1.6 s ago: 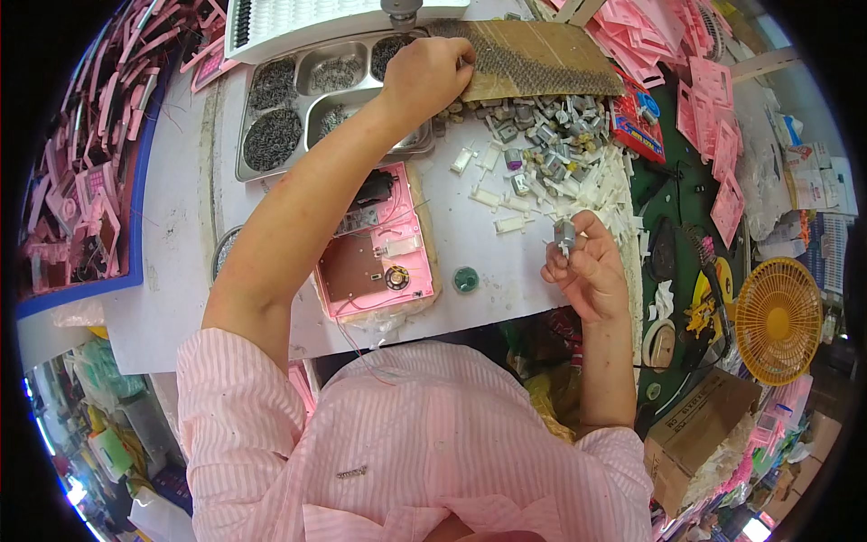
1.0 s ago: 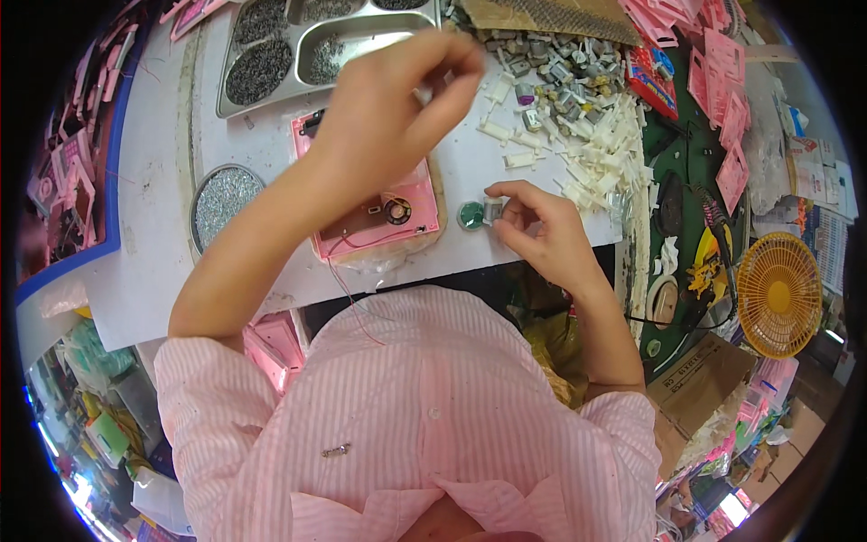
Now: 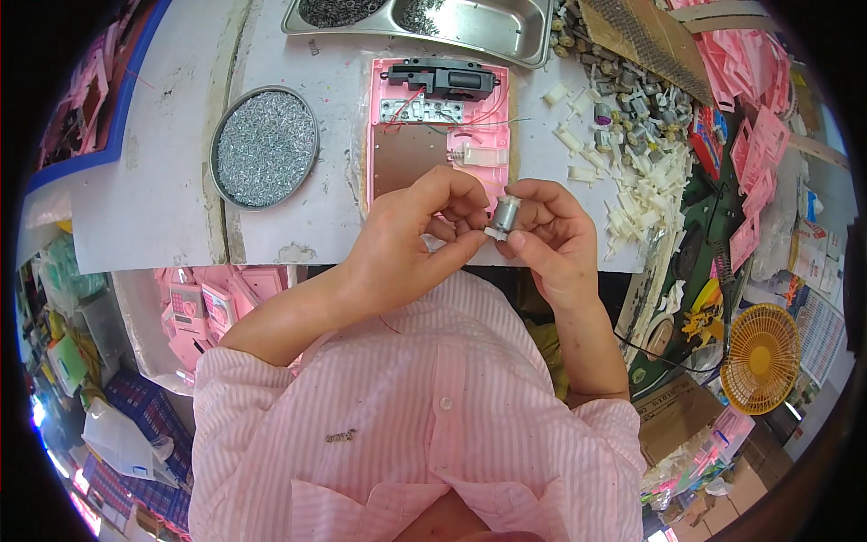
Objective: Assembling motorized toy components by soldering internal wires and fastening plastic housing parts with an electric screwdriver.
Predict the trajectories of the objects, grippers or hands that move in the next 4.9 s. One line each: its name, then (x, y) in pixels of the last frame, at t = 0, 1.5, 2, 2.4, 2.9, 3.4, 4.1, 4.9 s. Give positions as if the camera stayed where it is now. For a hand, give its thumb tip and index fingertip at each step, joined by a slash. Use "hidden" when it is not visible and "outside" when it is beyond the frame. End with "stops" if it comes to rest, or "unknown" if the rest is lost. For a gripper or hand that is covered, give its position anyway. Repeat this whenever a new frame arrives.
small silver motor: (504, 215) (488, 235) (566, 189) (493, 125) (487, 113) stops
left hand: (472, 239)/(479, 200) (465, 238)/(469, 218) (483, 131)/(479, 121) (406, 130)/(404, 122) (448, 98)/(442, 90) (445, 133)/(453, 109) (485, 132)/(496, 116) (450, 140)/(452, 129)
right hand: (506, 238)/(506, 185) (504, 249)/(496, 231) (567, 207)/(576, 177) (500, 142)/(502, 116) (498, 135)/(501, 107) (472, 130)/(472, 120) (509, 140)/(515, 125) (712, 273)/(708, 269)

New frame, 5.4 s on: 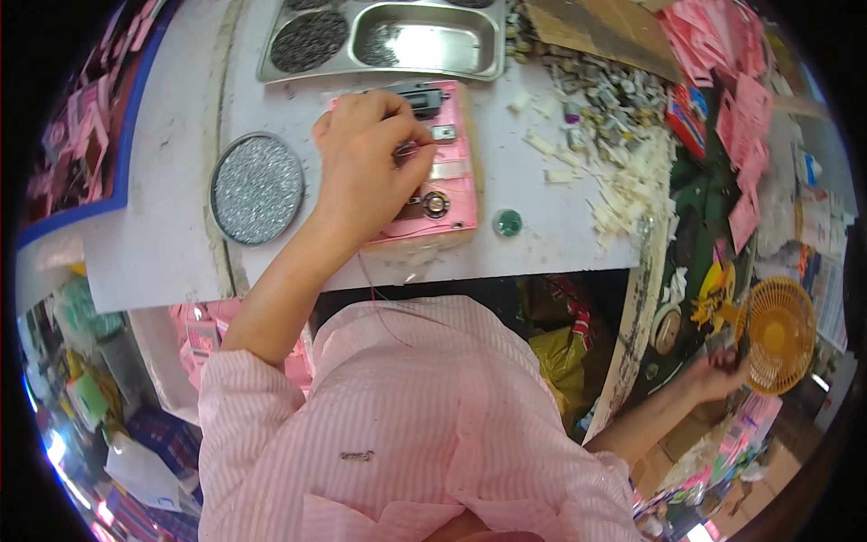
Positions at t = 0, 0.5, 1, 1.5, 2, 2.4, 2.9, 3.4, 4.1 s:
black soldering iron: (726, 350) (538, 200) (524, 192) (529, 195) (543, 189) (543, 186) (533, 185) (532, 185) (544, 182)
left hand: (426, 152)/(421, 143) (441, 149)/(437, 140) (439, 149)/(437, 137) (440, 148)/(439, 138) (444, 146)/(437, 137) (446, 141)/(440, 134) stops
right hand: (747, 357)/(745, 349) (534, 211)/(553, 194) (521, 203)/(538, 185) (525, 204)/(545, 185) (545, 199)/(566, 181) (537, 196)/(556, 176) (521, 190)/(537, 171) (518, 188)/(534, 171) (535, 188)/(552, 169)

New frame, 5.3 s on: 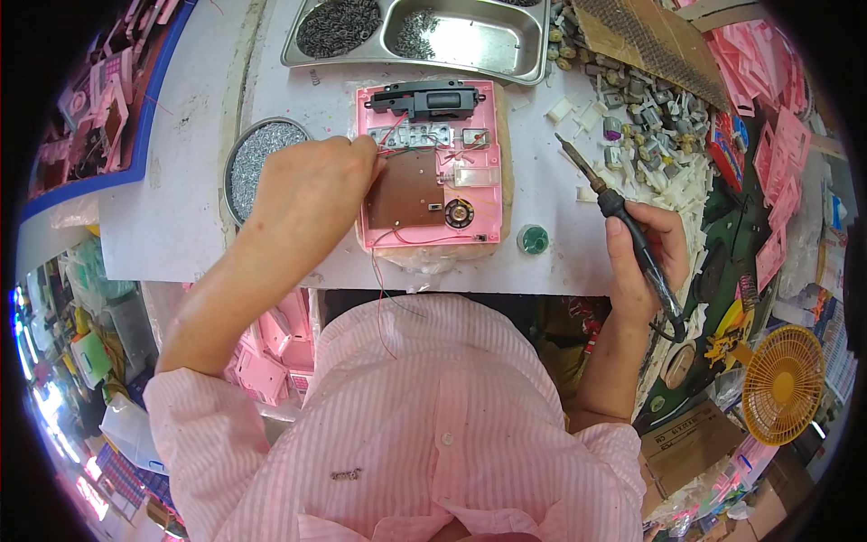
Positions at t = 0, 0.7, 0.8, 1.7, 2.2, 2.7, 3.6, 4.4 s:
black soldering iron: (626, 230) (503, 113) (499, 111) (501, 111) (558, 206) (535, 201) (538, 203) (542, 198)
left hand: (378, 175)/(357, 166) (434, 134)/(429, 127) (434, 135)/(429, 127) (433, 138)/(434, 138) (422, 128)/(411, 122) stops
right hand: (606, 220)/(630, 206) (458, 132)/(478, 60) (451, 128)/(469, 54) (449, 134)/(475, 62) (526, 201)/(549, 167) (501, 189)/(519, 161) (506, 187)/(511, 162) (508, 186)/(514, 156)

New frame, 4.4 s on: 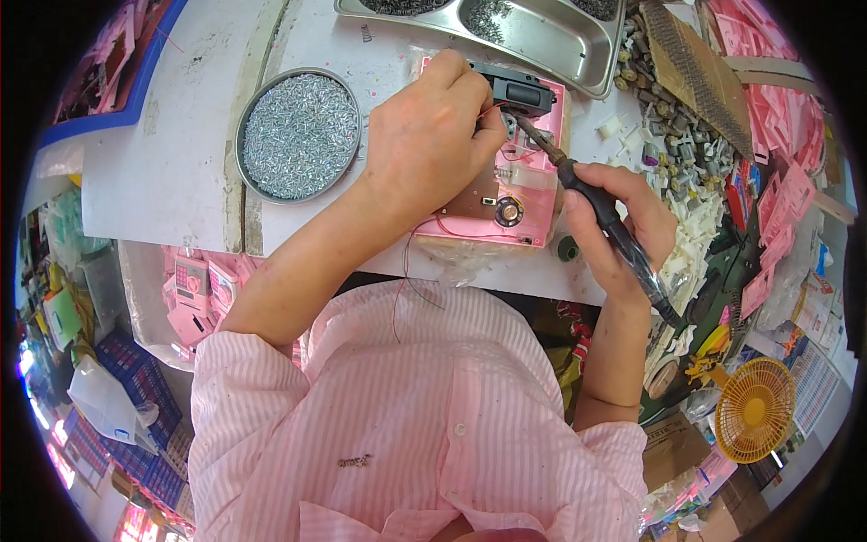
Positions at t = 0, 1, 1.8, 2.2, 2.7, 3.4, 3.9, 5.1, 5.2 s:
black soldering iron: (601, 215) (664, 265) (630, 295) (622, 292) (632, 294) (623, 295) (683, 325) (746, 344) (746, 344)
left hand: (491, 110)/(478, 109) (522, 210)/(523, 196) (507, 200)/(516, 193) (504, 202)/(515, 191) (497, 202)/(509, 192) (493, 214)/(511, 203) (492, 212)/(509, 203) (463, 173)/(487, 142) (477, 176)/(510, 149)
right hand: (570, 195)/(584, 169) (647, 253)/(669, 234) (597, 273)/(608, 260) (583, 270)/(594, 256) (600, 275)/(613, 259) (583, 278)/(594, 261) (673, 312)/(682, 301) (506, 265)/(526, 222) (500, 233)/(523, 192)

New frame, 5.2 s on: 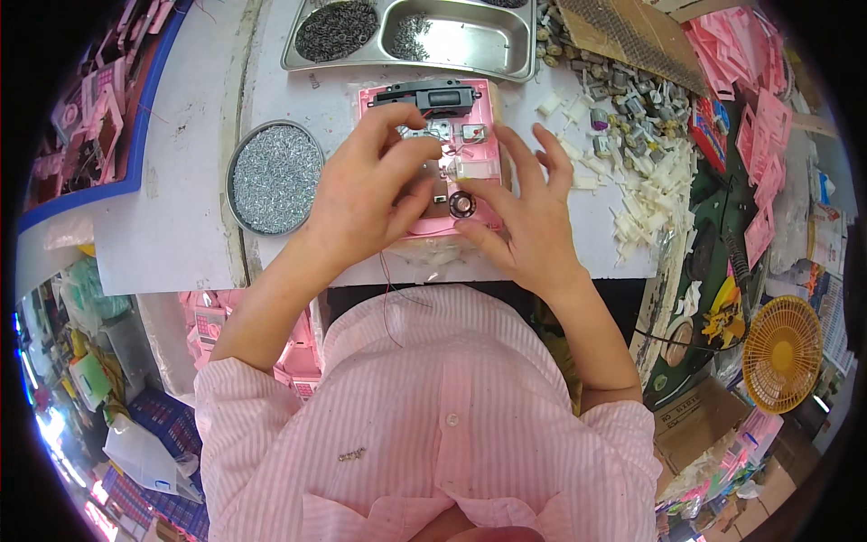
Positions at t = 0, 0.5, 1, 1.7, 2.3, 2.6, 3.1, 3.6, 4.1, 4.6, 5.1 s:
pink plastic back cover: hidden hidden hidden hidden hidden (797, 145) (625, 86) (445, 129) (418, 152) stops
gray electric screwdriver: hidden hidden outside outside outside outside outside outside outside outside (632, 21)
left hand: (423, 180)/(439, 148) (432, 144)/(440, 130) (418, 149)/(422, 138) (412, 221)/(434, 148) (394, 207)/(444, 140) (399, 193)/(442, 133) (461, 229)/(478, 84) (410, 194)/(372, 107) (382, 214)/(357, 168) (291, 177)/(284, 169) (325, 187)/(314, 186)
right hand: (459, 225)/(472, 185) (485, 137)/(504, 134) (481, 140)/(498, 139) (731, 63)/(740, 57) unknown

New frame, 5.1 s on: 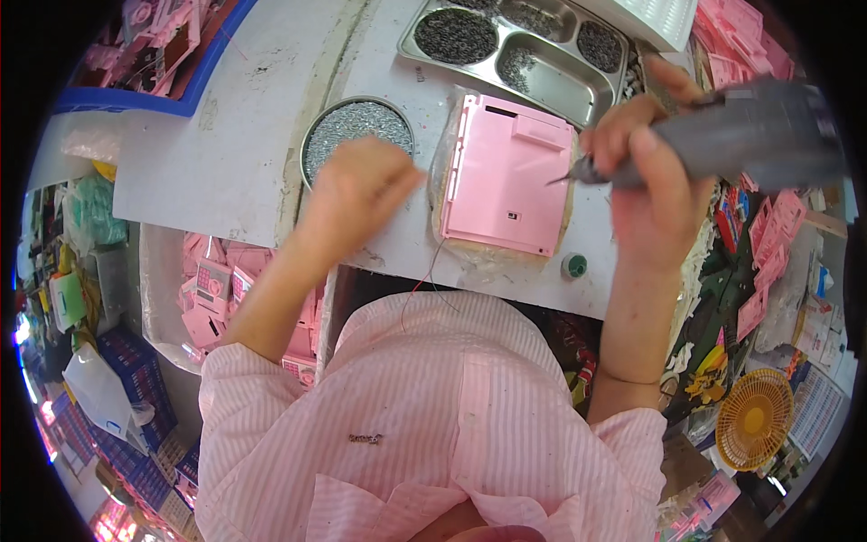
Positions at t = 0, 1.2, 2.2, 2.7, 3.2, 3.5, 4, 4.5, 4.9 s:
gray electric screwdriver: (718, 138) (692, 292) (714, 232) (732, 225) (723, 279) (740, 195) (683, 108) (708, 168) (681, 143)
left hand: (415, 177)/(405, 173) (534, 239)/(510, 234) (402, 143)/(396, 132) (396, 162)/(389, 165) (517, 245)/(528, 230) (381, 141)/(375, 127) (365, 150)/(352, 153) (492, 189)/(489, 179) (394, 138)/(387, 127)
right hand: (641, 136)/(645, 52) (610, 261)/(631, 222) (650, 187)/(664, 158) (686, 195)/(691, 139) (680, 278)/(687, 198) (686, 149)/(695, 110) (599, 79)/(611, 77) (651, 152)/(627, 68) (590, 111)/(587, 53)

